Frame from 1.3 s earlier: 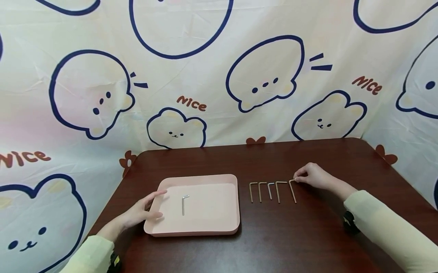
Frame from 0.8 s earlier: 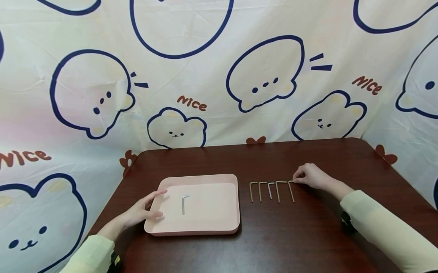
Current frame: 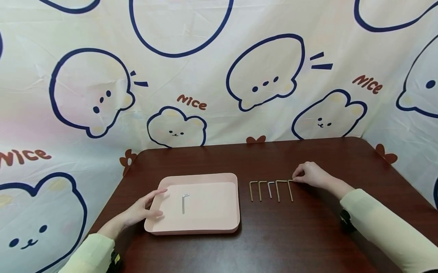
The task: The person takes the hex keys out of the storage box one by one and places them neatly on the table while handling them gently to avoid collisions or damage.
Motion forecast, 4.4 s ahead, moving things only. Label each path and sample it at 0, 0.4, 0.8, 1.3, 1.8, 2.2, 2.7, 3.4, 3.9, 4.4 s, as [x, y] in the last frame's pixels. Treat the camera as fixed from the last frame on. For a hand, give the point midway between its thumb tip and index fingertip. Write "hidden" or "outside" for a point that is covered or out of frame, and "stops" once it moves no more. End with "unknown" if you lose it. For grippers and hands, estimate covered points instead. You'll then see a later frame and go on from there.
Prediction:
right hand: [288, 179] [287, 175] [279, 172] [265, 172] [248, 172] [235, 171] [222, 173] [207, 176] [198, 179] [191, 183]

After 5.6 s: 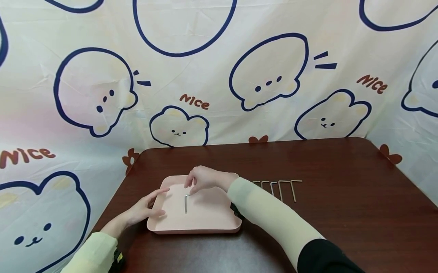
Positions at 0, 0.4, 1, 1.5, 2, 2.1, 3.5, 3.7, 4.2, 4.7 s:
silver hex key: [186, 202] [186, 202] [186, 203] [185, 204] [189, 206] [189, 206] [190, 200] [193, 198] [204, 189] [222, 184]
right hand: [183, 192] [182, 194] [184, 197] [184, 199] [185, 199] [185, 199] [184, 192] [187, 189] [198, 182] [215, 177]

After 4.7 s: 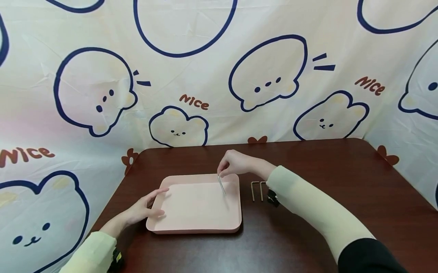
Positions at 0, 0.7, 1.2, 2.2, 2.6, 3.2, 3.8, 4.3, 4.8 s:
silver hex key: [222, 184] [244, 184] [256, 182] [284, 178] [294, 178] [306, 179] [306, 187] stops
right hand: [215, 177] [237, 175] [249, 174] [279, 171] [289, 169] [302, 172] [301, 179] [298, 181] [299, 182]

